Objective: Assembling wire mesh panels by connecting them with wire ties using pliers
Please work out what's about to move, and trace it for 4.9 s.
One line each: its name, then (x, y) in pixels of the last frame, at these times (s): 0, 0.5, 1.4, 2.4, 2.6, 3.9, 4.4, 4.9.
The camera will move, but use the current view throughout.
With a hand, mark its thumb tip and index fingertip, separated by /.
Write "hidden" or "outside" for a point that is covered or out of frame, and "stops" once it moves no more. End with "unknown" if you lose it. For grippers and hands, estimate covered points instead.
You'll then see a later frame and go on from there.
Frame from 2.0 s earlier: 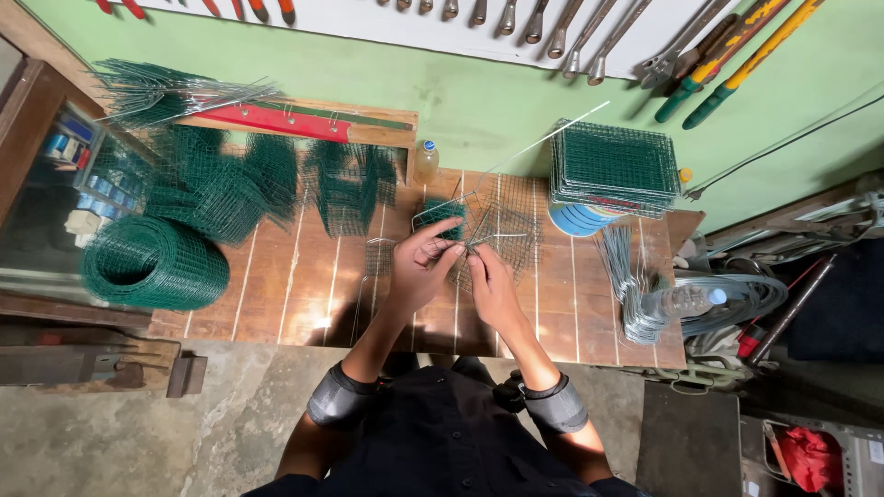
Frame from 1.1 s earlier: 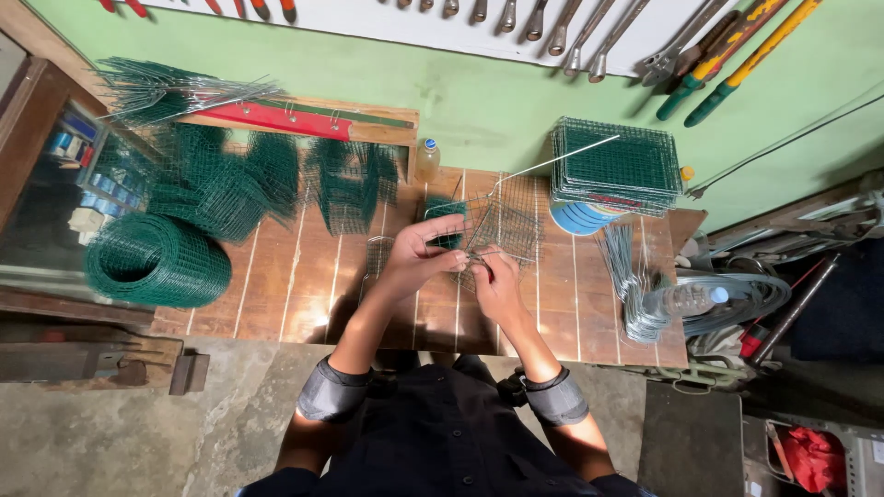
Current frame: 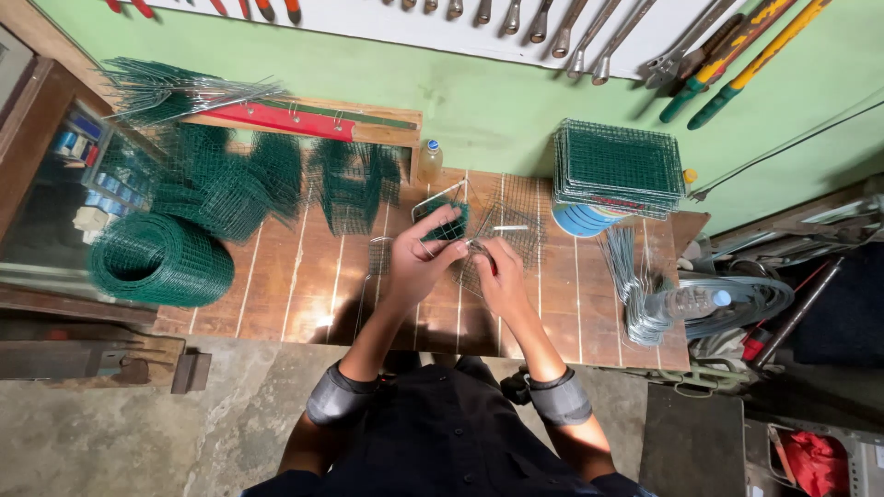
wire mesh panel with bent wire frame: (456, 221) (467, 225) (464, 225) (465, 226) (466, 226) (502, 228) (509, 234) (504, 246)
red-handled pliers: (479, 253) (469, 265) (482, 258) (481, 258) (481, 257) (552, 215) (536, 244) (544, 252)
left hand: (459, 246)/(449, 208) (460, 241)/(457, 227) (464, 252)/(453, 217) (460, 254)/(452, 214) (462, 254)/(451, 210) (467, 225)/(468, 208) (494, 242)/(488, 230) (495, 251)/(490, 236)
right hand: (477, 256)/(475, 243) (477, 252)/(469, 274) (483, 258)/(483, 270) (481, 262)/(479, 263) (481, 261)/(474, 257) (538, 213)/(533, 212) (521, 241)/(517, 256) (528, 241)/(528, 261)

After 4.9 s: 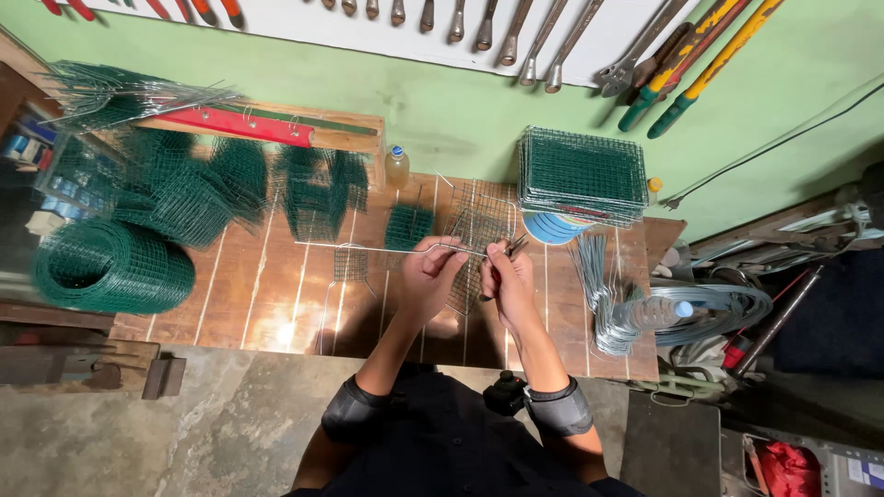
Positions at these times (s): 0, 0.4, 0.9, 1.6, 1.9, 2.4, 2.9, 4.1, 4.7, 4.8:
wire mesh panel with bent wire frame: (470, 251) (471, 246) (469, 246) (467, 247) (461, 239) (466, 235) (469, 233) (460, 233) (465, 238) (468, 240)
red-handled pliers: (508, 257) (504, 258) (496, 260) (502, 255) (494, 258) (484, 265) (486, 264) (466, 267) (471, 271) (472, 273)
left hand: (461, 256)/(457, 241) (458, 250)/(458, 231) (445, 244)/(447, 237) (453, 269)/(453, 256) (445, 268)/(434, 247) (452, 267)/(453, 245) (457, 263)/(458, 241) (450, 264)/(446, 235) (453, 272)/(452, 238) (453, 275)/(453, 241)
right hand: (493, 246)/(493, 265) (489, 248)/(490, 270) (480, 250)/(480, 264) (486, 245)/(487, 260) (477, 256)/(479, 269) (463, 266)/(458, 264) (469, 259)/(467, 262) (461, 269)/(455, 270) (464, 274)/(463, 263) (465, 274)/(465, 263)

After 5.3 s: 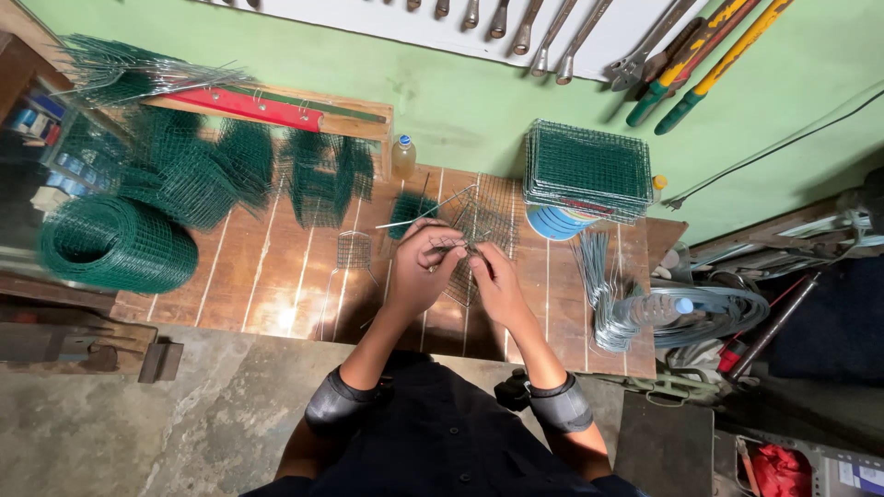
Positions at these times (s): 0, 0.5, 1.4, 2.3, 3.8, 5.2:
wire mesh panel with bent wire frame: (457, 220) (460, 232) (471, 242) (474, 220) (482, 231) (461, 221)
red-handled pliers: (472, 255) (468, 283) (477, 285) (478, 267) (490, 266) (508, 240)
left hand: (462, 251)/(459, 234) (456, 252)/(462, 247) (458, 261)/(472, 249) (464, 258)/(456, 219) (464, 274)/(470, 233) (436, 222)/(416, 194)
right hand: (472, 258)/(469, 254) (474, 255)/(464, 276) (478, 258)/(469, 275) (474, 263)/(464, 269) (473, 273)/(484, 265) (492, 230)/(488, 223)

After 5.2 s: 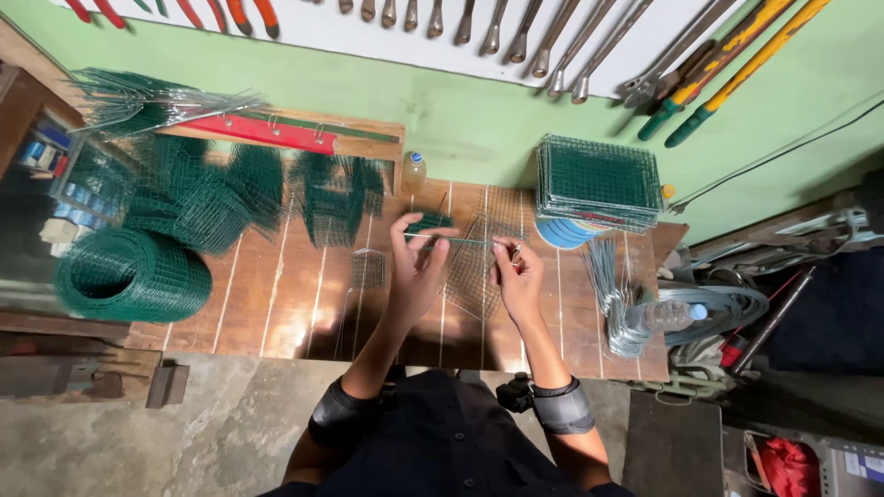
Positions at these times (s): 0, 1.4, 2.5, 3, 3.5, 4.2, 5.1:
red-handled pliers: (512, 258) (508, 261) (501, 266) (501, 264) (496, 266) stops
left hand: (443, 244)/(423, 218) (446, 267)/(446, 238) (442, 255)/(441, 246) (446, 265)/(442, 231) (443, 257)/(439, 238) (440, 257)/(436, 245) (431, 251)/(427, 225)
right hand: (497, 249)/(493, 242) (484, 255)/(509, 218) (477, 259)/(505, 229) (478, 258)/(506, 227) (473, 261)/(501, 230) (470, 264)/(497, 234) (472, 255)/(470, 246)

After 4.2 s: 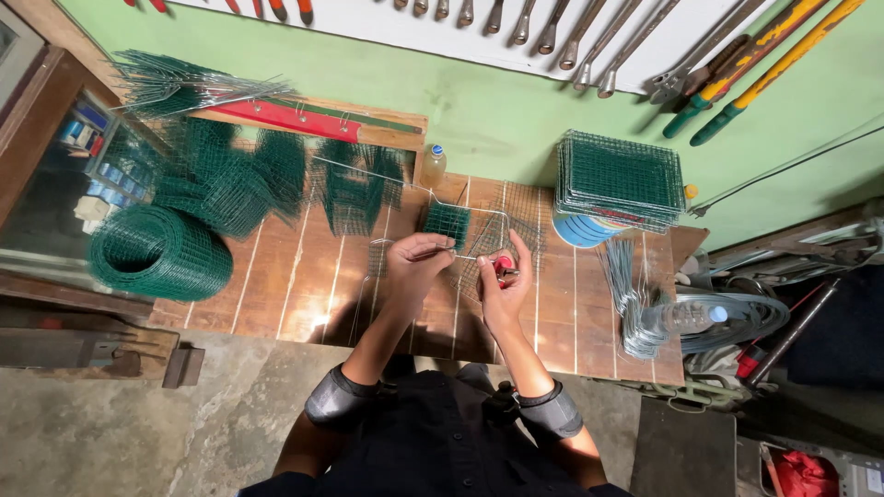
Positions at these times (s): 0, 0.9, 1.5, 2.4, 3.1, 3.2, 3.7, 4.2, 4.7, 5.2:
wire mesh panel with bent wire frame: (479, 235) (473, 228) (475, 219) (473, 218) (475, 220) (475, 222) (475, 222) (471, 222) (466, 227) (481, 250)
red-handled pliers: (504, 266) (504, 260) (500, 251) (496, 252) (494, 254) (498, 254) (498, 254) (492, 255) (483, 257) (513, 239)
left hand: (451, 253)/(448, 240) (442, 247)/(439, 220) (453, 246)/(456, 221) (461, 242)/(457, 221) (461, 243)/(461, 221) (466, 247)/(468, 224) (467, 252)/(464, 223) (460, 252)/(457, 225) (455, 248)/(450, 232) (425, 241)/(447, 216)
right hand: (481, 261)/(511, 232) (484, 252)/(482, 244) (480, 244)/(477, 248) (476, 241)/(475, 244) (478, 246)/(498, 269) (484, 244)/(495, 267) (482, 242)/(480, 253) (477, 246)/(474, 256) (464, 249)/(466, 261) (507, 231)/(508, 211)

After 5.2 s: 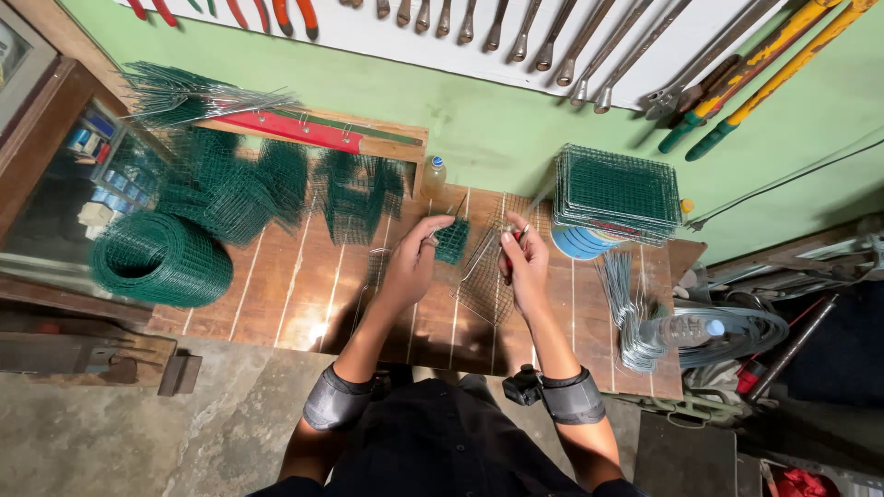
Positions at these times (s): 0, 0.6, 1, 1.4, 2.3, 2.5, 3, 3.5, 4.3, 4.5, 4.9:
wire mesh panel with bent wire frame: (481, 254) (471, 241) (479, 215) (479, 218) (484, 222) (489, 226) (503, 230) stops
red-handled pliers: (512, 243) (504, 256) (511, 265) (507, 271) (509, 273) (513, 276) (524, 282) (533, 288) stops
left hand: (426, 243)/(448, 219) (427, 222)/(422, 207) (456, 244)/(451, 210) (455, 245)/(451, 213) (462, 244)/(453, 217) (461, 242)/(456, 223) (481, 261)/(474, 222) (484, 260)/(473, 231) (491, 256)/(483, 236) (508, 268)/(505, 232) (505, 270)/(509, 235)
right hand: (507, 234)/(508, 216) (496, 236)/(489, 245) (516, 236)/(513, 256) (512, 243)/(504, 255) (513, 247)/(508, 265) (514, 250)/(508, 264) (527, 256)/(520, 272) (532, 266)/(525, 278) stops

